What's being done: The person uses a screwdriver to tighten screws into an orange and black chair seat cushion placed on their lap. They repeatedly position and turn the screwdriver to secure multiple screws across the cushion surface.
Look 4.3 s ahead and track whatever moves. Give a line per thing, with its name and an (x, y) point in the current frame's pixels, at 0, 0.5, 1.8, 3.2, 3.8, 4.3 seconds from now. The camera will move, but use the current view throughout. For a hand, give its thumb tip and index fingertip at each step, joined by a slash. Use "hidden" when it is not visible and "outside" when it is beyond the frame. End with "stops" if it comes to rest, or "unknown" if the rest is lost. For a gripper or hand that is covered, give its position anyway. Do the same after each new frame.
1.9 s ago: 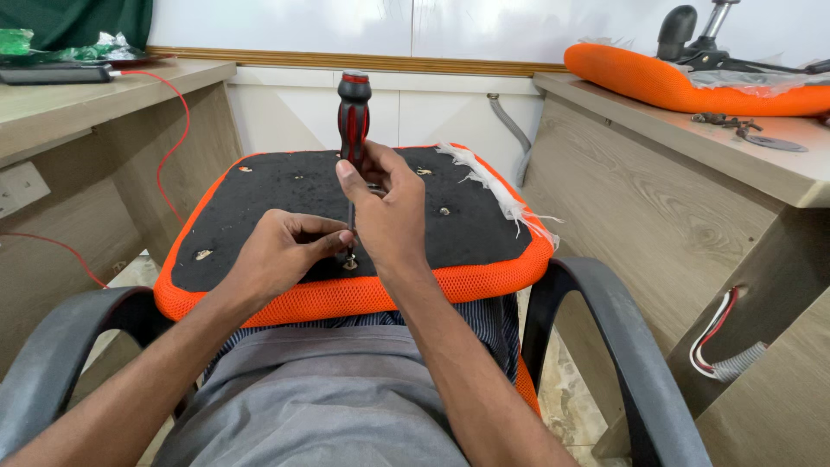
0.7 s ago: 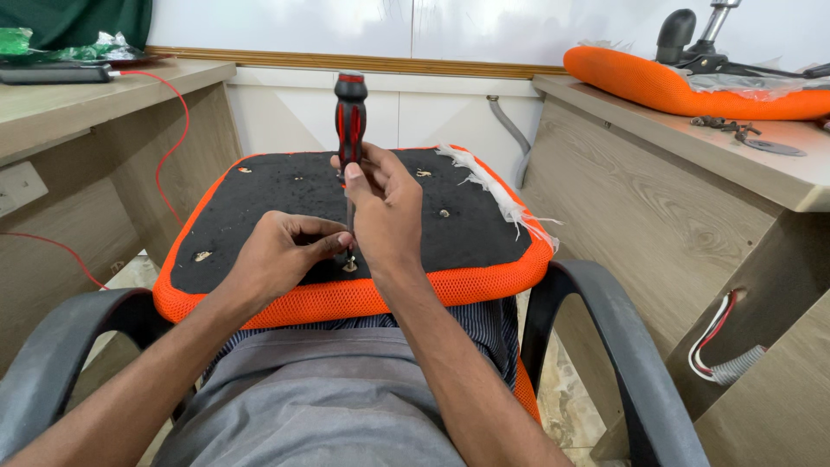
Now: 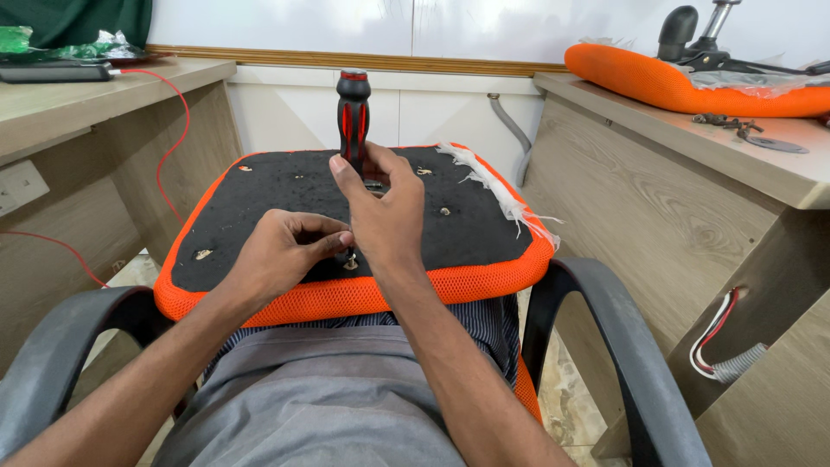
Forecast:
right hand: (339, 161)/(350, 145) (352, 162)/(351, 156) (328, 163)/(340, 143) (362, 143)/(347, 152) (345, 153)/(356, 145) (355, 148)/(344, 149)

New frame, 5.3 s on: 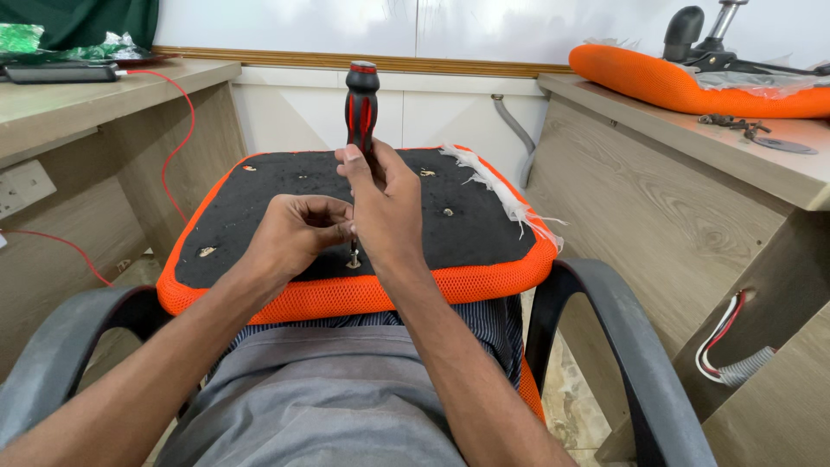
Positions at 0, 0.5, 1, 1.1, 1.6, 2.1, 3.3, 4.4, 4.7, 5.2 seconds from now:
red and black screwdriver: (359, 137) (360, 138) (338, 138) (336, 138) (357, 137) (363, 140) (362, 137) (349, 134) stops
left hand: (353, 228)/(359, 222) (357, 225)/(370, 220) (357, 231)/(352, 226) (358, 231)/(352, 230) (353, 222)/(362, 212) (356, 229)/(372, 221) (354, 226)/(363, 214) (356, 221)/(370, 208) (352, 224)/(360, 212) (352, 224)/(362, 208)
right hand: (350, 151)/(342, 150) (350, 154)/(346, 146) (336, 165)/(340, 161) (331, 165)/(342, 157) (343, 160)/(339, 179) (342, 155)/(341, 183) (348, 158)/(348, 174) (350, 159)/(349, 155) (335, 162)/(337, 160) (336, 158)/(336, 161)

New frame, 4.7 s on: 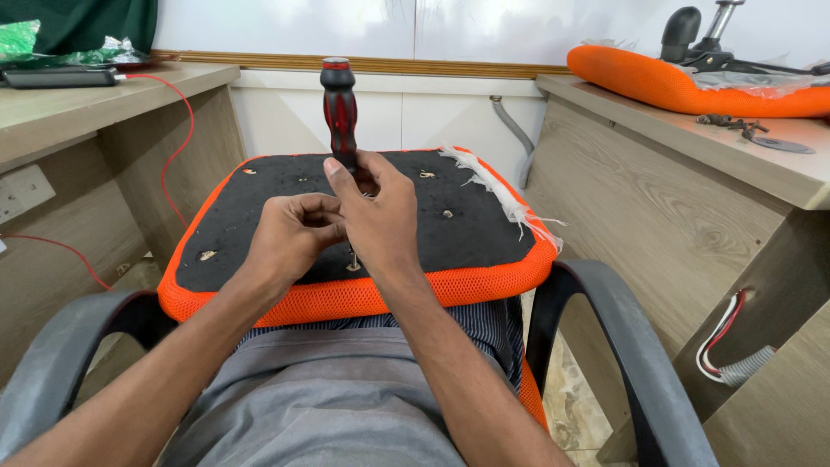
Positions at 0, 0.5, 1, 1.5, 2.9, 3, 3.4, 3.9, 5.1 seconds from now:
red and black screwdriver: (342, 135) (345, 135) (352, 135) (361, 137) (347, 136) stops
left hand: (350, 225)/(357, 212) (350, 225)/(359, 208) (354, 223)/(365, 213) (350, 227)/(362, 216) (351, 226)/(365, 219) (351, 228)/(365, 218) (351, 228)/(358, 219) (349, 224)/(357, 214) (349, 208)/(367, 211)

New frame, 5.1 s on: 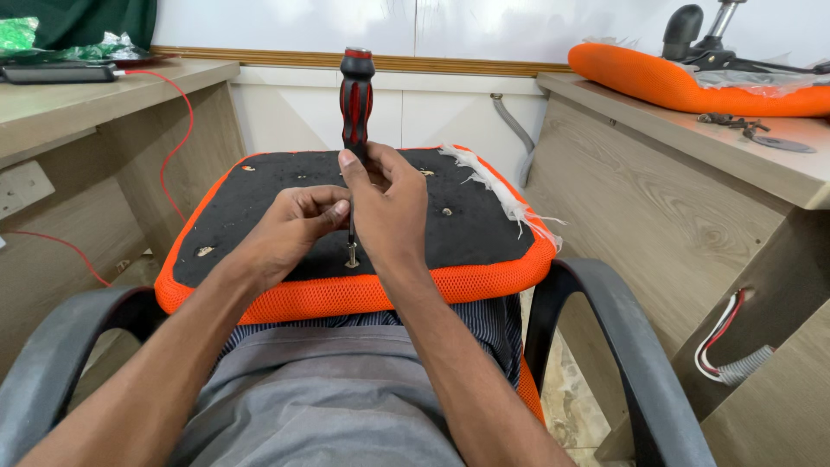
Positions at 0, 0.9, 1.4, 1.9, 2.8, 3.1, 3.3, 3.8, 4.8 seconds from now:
red and black screwdriver: (354, 130) (332, 131) (344, 129) (374, 134) (370, 171) (350, 208) (348, 209) (405, 211) (521, 194)
silver screw: (351, 254) (355, 254) (352, 253) (352, 255) (317, 196) hidden hidden hidden (408, 207)
left hand: (351, 205)/(369, 208) (349, 214)/(355, 209) (350, 215)/(354, 207) (357, 219)/(368, 215) (331, 196)/(334, 191) (332, 203)/(343, 197) (332, 201)/(351, 194) (301, 211)/(311, 203) (216, 234)/(204, 240)
right hand: (347, 154)/(346, 153) (325, 160)/(339, 151) (338, 155)/(334, 156) (368, 152)/(352, 154) (353, 181)/(371, 193) (345, 212)/(345, 197) (344, 216)/(342, 197) (417, 218)/(413, 208) (509, 218)/(523, 223)

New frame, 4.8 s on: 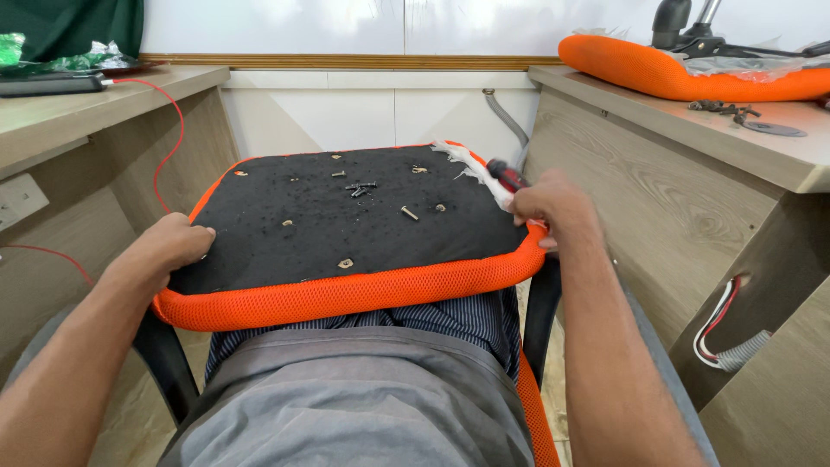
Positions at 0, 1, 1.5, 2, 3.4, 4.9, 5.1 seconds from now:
red and black screwdriver: (515, 183) (456, 177) (435, 188) (471, 174) (459, 172) (474, 114) (474, 118)
orange and black seat cushion: (351, 223) (357, 201) (357, 198) (358, 202) (353, 205) (340, 212) (340, 212)
left hand: (209, 235)/(196, 242) (222, 226)/(221, 237) (240, 204)/(250, 211) (272, 236)/(274, 247) (212, 219)/(209, 238) (434, 231)/(438, 227) (450, 232)/(459, 228)
right hand: (504, 207)/(518, 211) (466, 204)/(474, 200) (441, 211)/(456, 201) (484, 201)/(491, 186) (474, 200)/(481, 185) (440, 99)/(461, 136) (436, 111)/(461, 144)

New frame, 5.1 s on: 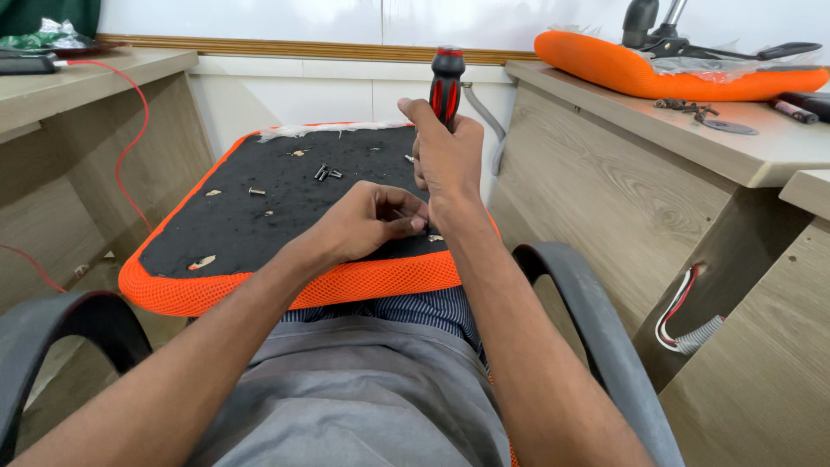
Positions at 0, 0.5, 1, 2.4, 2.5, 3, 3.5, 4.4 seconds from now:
red and black screwdriver: (444, 110) (438, 109) (449, 130) (449, 136) (448, 136) (433, 140) (458, 128) (432, 124)
left hand: (422, 224)/(431, 220) (425, 221)/(434, 217) (432, 232)/(432, 234) (433, 267)/(421, 220) (432, 268)/(421, 222) (431, 198)/(444, 195) (444, 190)/(449, 192) (427, 193)/(440, 194)
right hand: (406, 102)/(431, 135) (402, 109)/(425, 140) (427, 57)/(432, 119) (431, 72)/(438, 106) (434, 75)/(440, 100) (397, 75)/(421, 103) (444, 62)/(453, 82) (442, 111)/(424, 109)

